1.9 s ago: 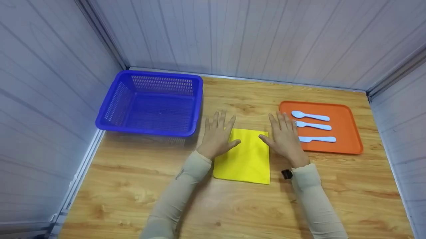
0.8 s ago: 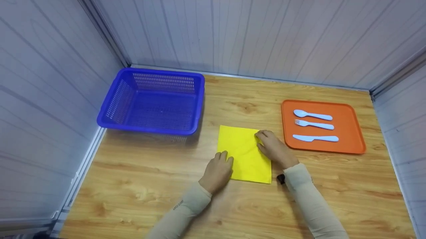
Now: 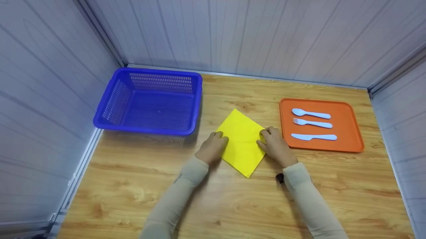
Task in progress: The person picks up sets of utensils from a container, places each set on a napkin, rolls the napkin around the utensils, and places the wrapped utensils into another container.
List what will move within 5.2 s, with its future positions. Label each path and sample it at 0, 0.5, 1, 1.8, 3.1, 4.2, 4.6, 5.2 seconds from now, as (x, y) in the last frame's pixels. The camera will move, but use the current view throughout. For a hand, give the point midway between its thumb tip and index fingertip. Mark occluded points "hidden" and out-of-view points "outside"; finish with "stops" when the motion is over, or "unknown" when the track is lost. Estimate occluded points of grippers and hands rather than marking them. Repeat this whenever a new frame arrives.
pale blue plastic knife: (314, 137) (314, 137) (314, 137) (314, 137) (311, 135) (252, 117) (240, 119) (237, 121)
left hand: (220, 143) (223, 134) (224, 133) (260, 132) (284, 148) (224, 135) (223, 139) (224, 139)
right hand: (257, 136) (258, 137) (259, 137) (289, 128) (313, 134) (251, 118) (240, 122) (237, 124)

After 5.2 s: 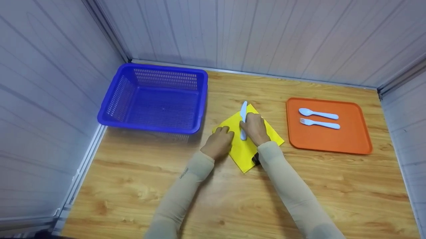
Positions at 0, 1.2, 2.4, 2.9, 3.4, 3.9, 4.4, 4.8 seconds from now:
pale blue plastic fork: (319, 123) (319, 123) (315, 123) (305, 112) (278, 112) (256, 119) (250, 120) (249, 120)
left hand: (229, 138) (258, 133) (294, 150) (284, 142) (246, 130) (232, 135) stops
right hand: (242, 123) (277, 112) (314, 123) (304, 115) (274, 112) (254, 117) (248, 119) (249, 119)

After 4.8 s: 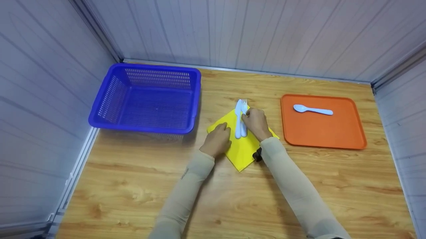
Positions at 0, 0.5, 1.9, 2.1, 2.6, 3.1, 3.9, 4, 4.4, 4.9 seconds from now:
pale blue plastic fork: (244, 118) (244, 117) (249, 110) stops
pale blue plastic spoon: (313, 110) (313, 110) (311, 108) (312, 108) (310, 107) (282, 112) (252, 114) (252, 114) (251, 115) (252, 110)
left hand: (227, 134) (227, 133) (288, 146) (288, 146) (278, 138) (230, 131) (226, 136) (226, 136) (226, 137) (227, 139)
right hand: (243, 117) (243, 116) (307, 110) (308, 110) (306, 109) (277, 110) (249, 114) (249, 114) (248, 113) (250, 119)

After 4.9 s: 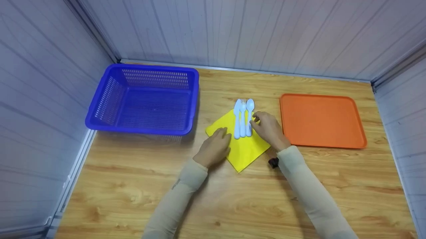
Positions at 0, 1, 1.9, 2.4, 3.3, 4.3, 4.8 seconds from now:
yellow napkin: (242, 140) (242, 140) (242, 138) (243, 125) (240, 122) stops
left hand: (226, 140) (230, 155) (222, 132) (221, 125) (240, 131) (245, 133) (245, 134)
right hand: (249, 119) (249, 154) (256, 142) (258, 128) (258, 127) (260, 124) (258, 128)

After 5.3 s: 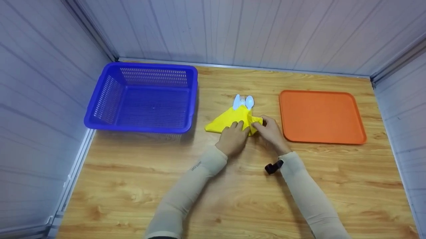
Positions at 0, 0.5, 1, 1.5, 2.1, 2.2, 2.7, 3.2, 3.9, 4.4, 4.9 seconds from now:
left hand: (245, 131) (243, 134) (228, 135) (217, 130) (215, 124) (216, 125) (217, 121) (221, 128) (237, 124) (241, 127) (242, 130)
right hand: (251, 122) (248, 119) (242, 128) (238, 129) (239, 129) (239, 129) (239, 129) (237, 128) (239, 127) (244, 127) (248, 122)

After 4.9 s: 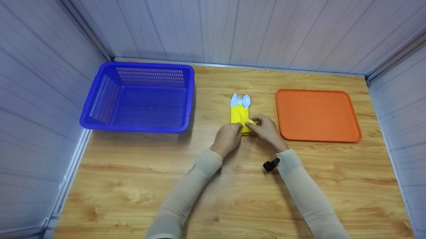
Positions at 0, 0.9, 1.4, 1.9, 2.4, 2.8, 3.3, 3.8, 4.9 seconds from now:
pale blue plastic knife: (234, 101) (234, 101) (234, 100) (235, 100) (238, 96) (237, 91) (233, 92) (229, 93) (239, 91)
pale blue plastic fork: (240, 101) (240, 101) (240, 101) (241, 100) (243, 97) (244, 91) (241, 93) (235, 94) (247, 92)
pale blue plastic spoon: (246, 102) (246, 102) (247, 102) (247, 101) (249, 99) (251, 92) (250, 93) (243, 92) (255, 91)
left hand: (239, 129) (233, 122) (234, 125) (238, 123) (240, 123) (240, 122) (240, 126) (240, 125) (244, 123)
right hand: (245, 121) (246, 125) (247, 126) (248, 125) (247, 125) (250, 125) (251, 129) (251, 123) (252, 124)

